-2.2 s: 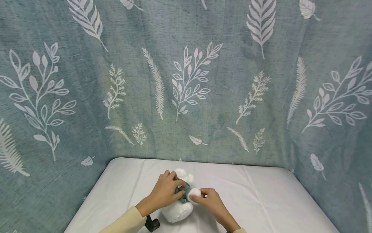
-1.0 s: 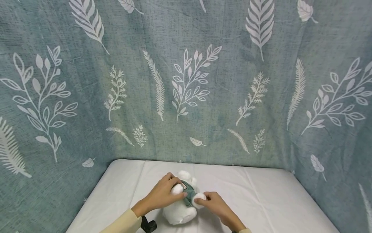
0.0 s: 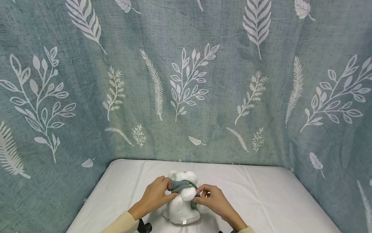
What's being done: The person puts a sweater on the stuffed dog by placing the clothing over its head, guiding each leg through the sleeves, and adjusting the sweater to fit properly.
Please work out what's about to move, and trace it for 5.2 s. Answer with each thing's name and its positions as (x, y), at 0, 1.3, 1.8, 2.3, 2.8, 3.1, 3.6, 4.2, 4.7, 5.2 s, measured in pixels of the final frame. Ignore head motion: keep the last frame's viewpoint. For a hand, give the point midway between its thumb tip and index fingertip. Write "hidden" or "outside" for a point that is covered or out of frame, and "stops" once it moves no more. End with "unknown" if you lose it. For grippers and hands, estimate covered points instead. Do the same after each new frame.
small green sweater: (186, 186) (183, 183) (181, 185) (179, 186) (180, 187) (182, 189) (180, 188) (180, 192) (178, 186) (177, 188)
left hand: (179, 189) (179, 182) (183, 186) (178, 184) (177, 187) (176, 182) (175, 181) (174, 179) (173, 182) (176, 185)
right hand: (198, 193) (184, 192) (186, 188) (182, 185) (185, 187) (190, 194) (189, 192) (186, 203) (180, 192) (181, 180)

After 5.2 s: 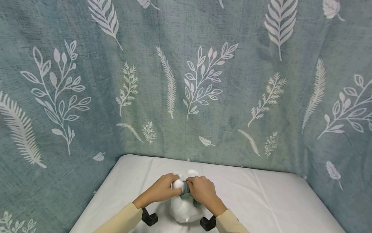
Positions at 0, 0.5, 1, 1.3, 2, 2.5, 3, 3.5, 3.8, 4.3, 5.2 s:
white stuffed dog: (186, 198) (186, 198) (187, 198) (187, 198) (185, 198) (185, 197) (184, 197) (186, 197) (184, 196) (182, 195) (188, 184)
left hand: (185, 185) (186, 184) (188, 184) (187, 185) (184, 183) (183, 183) (182, 183) (182, 181) (181, 181) (179, 178) (187, 182)
right hand: (190, 180) (189, 190) (193, 190) (193, 186) (190, 192) (195, 195) (196, 199) (203, 181) (204, 193) (200, 191) (199, 184)

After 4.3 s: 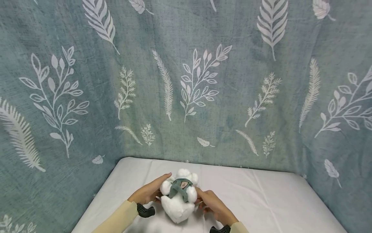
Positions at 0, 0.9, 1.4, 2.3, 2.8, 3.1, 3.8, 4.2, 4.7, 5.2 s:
white stuffed dog: (180, 196) (186, 184) (186, 187) (187, 192) (187, 192) (187, 192) (188, 192) (189, 193) (185, 196) (187, 198)
small green sweater: (181, 187) (186, 194) (187, 200) (188, 208) (187, 207) (187, 206) (188, 206) (189, 206) stops
left hand: (177, 179) (185, 183) (186, 187) (185, 191) (181, 181) (180, 164) (199, 177) (197, 179) (193, 183) (193, 183)

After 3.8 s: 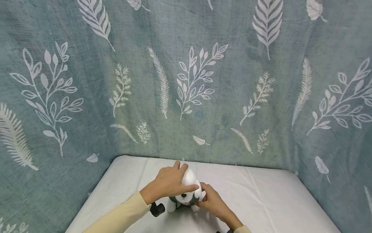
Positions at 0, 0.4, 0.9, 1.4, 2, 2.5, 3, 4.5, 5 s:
white stuffed dog: (184, 190) (185, 190) (181, 193) (184, 195) (183, 195) (181, 197) stops
left hand: (196, 174) (193, 177) (190, 181) (189, 180) (190, 182) (185, 185) stops

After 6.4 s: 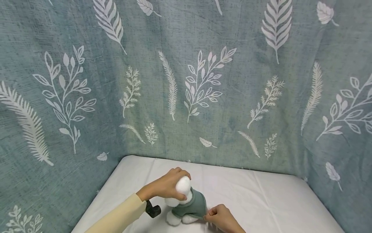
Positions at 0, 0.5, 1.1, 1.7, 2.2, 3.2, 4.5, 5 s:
white stuffed dog: (184, 200) (185, 199) (184, 199) (184, 199) (183, 200) (181, 199) (184, 195) (186, 191)
small green sweater: (192, 206) (191, 204) (191, 203) (191, 204) (190, 204) (185, 208) (191, 200) (190, 203)
left hand: (192, 186) (192, 186) (192, 186) (192, 186) (191, 186) (192, 185) (183, 181) (187, 186)
right hand: (212, 214) (208, 194) (208, 198) (203, 215) (200, 210) (192, 192) (188, 207) (196, 195)

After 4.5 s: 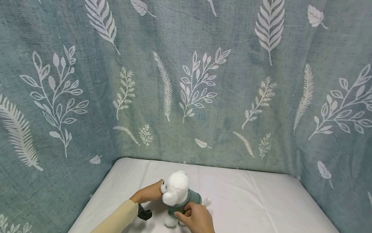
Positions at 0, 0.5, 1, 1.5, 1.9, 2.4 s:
white stuffed dog: (180, 197) (182, 192) (188, 190) (193, 188) stops
left hand: (178, 183) (183, 187) (187, 188) (191, 188) stops
right hand: (184, 209) (192, 197) (198, 191) (203, 189) stops

